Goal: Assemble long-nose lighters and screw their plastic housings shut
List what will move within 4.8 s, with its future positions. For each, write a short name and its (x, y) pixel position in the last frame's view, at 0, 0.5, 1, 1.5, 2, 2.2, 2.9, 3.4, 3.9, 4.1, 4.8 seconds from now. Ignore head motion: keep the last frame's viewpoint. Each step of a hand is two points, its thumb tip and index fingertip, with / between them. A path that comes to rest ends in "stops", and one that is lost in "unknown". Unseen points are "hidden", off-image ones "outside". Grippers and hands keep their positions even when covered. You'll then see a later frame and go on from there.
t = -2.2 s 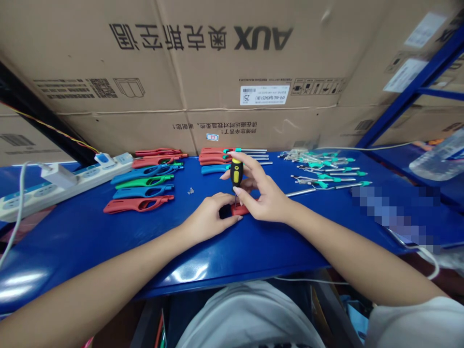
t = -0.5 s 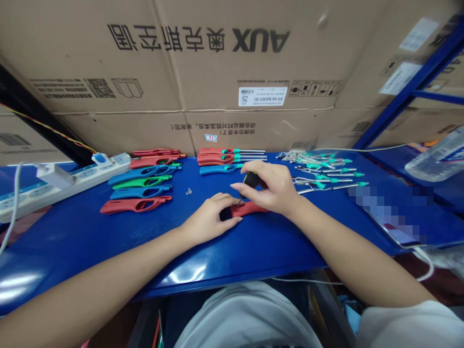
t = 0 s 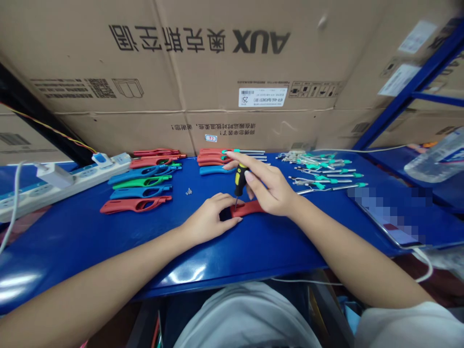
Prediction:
black and yellow screwdriver: (240, 180) (239, 179) (242, 182) (236, 180) (247, 185) (235, 179) (238, 181) (240, 181) (278, 153) (291, 144) (278, 155)
red long-nose lighter: (249, 207) (248, 208) (248, 208) (248, 209) (248, 209) (248, 208) (248, 208) (248, 208) (246, 207) (246, 207) (229, 163)
left hand: (241, 218)/(246, 207) (241, 218)/(247, 206) (241, 218)/(247, 206) (241, 218)/(246, 207) (241, 218)/(246, 208) (241, 218)/(247, 207) (241, 218)/(246, 206) (240, 217)/(244, 209) (219, 220)/(231, 206) (229, 213)/(236, 208) (217, 168)/(221, 164)
right hand: (245, 179)/(226, 161) (236, 181)/(227, 162) (239, 178)/(228, 163) (239, 180)/(222, 165) (233, 189)/(226, 173) (242, 176)/(222, 161) (240, 179)/(222, 169) (240, 176)/(221, 168) (272, 138)/(275, 148) (280, 136)/(279, 140) (272, 152)/(270, 155)

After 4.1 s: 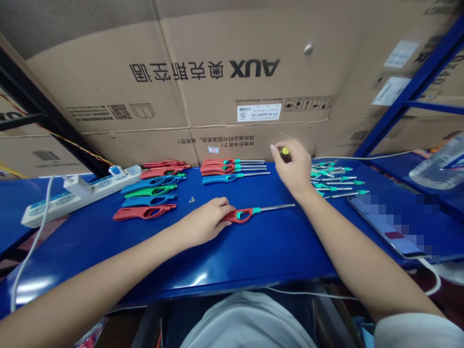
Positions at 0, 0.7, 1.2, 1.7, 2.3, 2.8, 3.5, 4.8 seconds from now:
black and yellow screwdriver: (285, 155) (276, 164) (271, 170) (271, 172) (271, 172) (271, 172) (266, 167) (270, 175)
red long-nose lighter: (245, 215) (230, 173) stops
blue lighter housing half: (148, 182) (148, 182) (148, 182) (148, 182) (148, 182) (148, 182) (153, 181) (233, 203)
left hand: (229, 220)/(236, 215) (218, 177)/(222, 173) (220, 178)/(223, 174) (220, 179)/(223, 173) (220, 178)/(223, 172) (214, 177)/(214, 169) (163, 178)/(162, 171) (225, 210)/(230, 203)
right hand: (274, 148)/(274, 151) (270, 162)/(268, 165) (271, 177)/(268, 173) (271, 179)/(269, 173) (272, 180)/(268, 174) (271, 179)/(267, 175) (263, 169)/(260, 165) (250, 210)/(252, 207)

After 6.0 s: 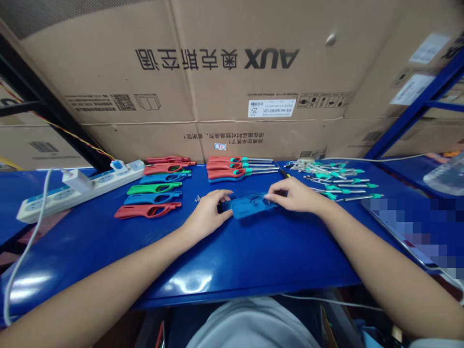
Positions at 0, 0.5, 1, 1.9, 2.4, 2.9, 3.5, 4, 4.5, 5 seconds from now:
blue lighter housing half: (250, 207) (249, 220) stops
blue lighter housing half: (233, 204) (242, 201) (246, 201) stops
left hand: (235, 211)/(234, 195) (239, 209)/(238, 198) (243, 222)/(249, 210) (244, 223)/(248, 214) (243, 223)/(249, 215) (243, 223)/(249, 215) (244, 223)/(248, 215) (244, 223)/(247, 215) (239, 221)/(244, 213) (235, 197)/(232, 175)
right hand: (265, 198)/(271, 205) (260, 210)/(276, 208) (260, 208)/(262, 206) (324, 172)/(323, 168) (320, 175)/(322, 172) (332, 177)/(333, 172) (331, 172)/(325, 168) unknown

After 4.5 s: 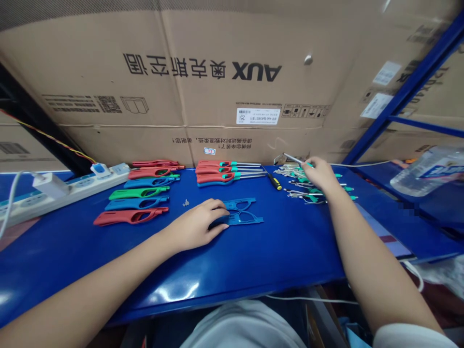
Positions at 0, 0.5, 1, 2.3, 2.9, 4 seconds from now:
metal nozzle tube with green collar and wires: hidden (263, 184) (249, 202) (240, 208) (242, 210) (254, 207)
left hand: (227, 225)/(232, 217) (222, 201)/(220, 179) (224, 206)/(228, 205) (228, 214)/(231, 211) (231, 218)/(230, 216) (235, 226)/(236, 214)

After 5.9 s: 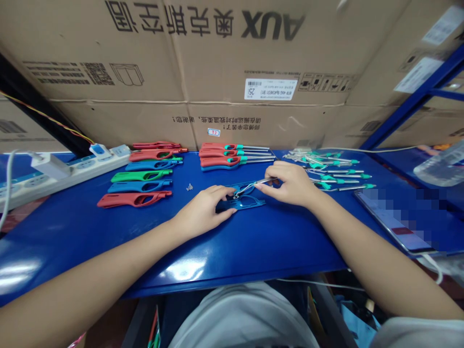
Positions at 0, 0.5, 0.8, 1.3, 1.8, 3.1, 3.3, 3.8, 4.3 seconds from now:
metal nozzle tube with green collar and wires: (267, 181) (267, 182) (268, 182) (270, 187) (267, 193) (266, 196) hidden hidden hidden
left hand: (236, 209)/(239, 195) (235, 210)/(239, 198) (236, 209)/(239, 200) (235, 208)/(239, 201) (235, 208)/(237, 201) (237, 210)/(241, 205) stops
right hand: (256, 184)/(273, 186) (255, 187)/(272, 188) (257, 188)/(275, 188) (261, 195)/(276, 193) (269, 194)/(269, 194) (257, 197)/(257, 198) (248, 204)/(248, 202) stops

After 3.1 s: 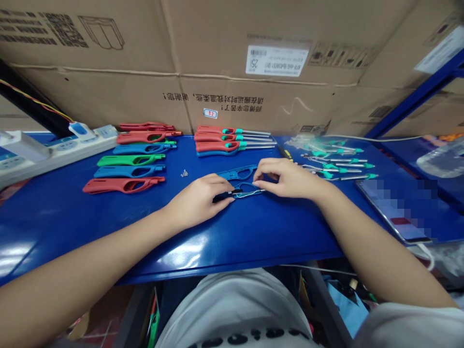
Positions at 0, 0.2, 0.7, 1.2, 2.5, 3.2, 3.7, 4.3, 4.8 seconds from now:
right hand: (256, 185)/(256, 186) (246, 192)/(246, 191) (247, 190)/(249, 193) (248, 189)/(249, 192) (255, 194)/(251, 195) (256, 194)/(255, 192) (254, 195)/(257, 192) (263, 195)/(257, 191) (260, 192)/(264, 189)

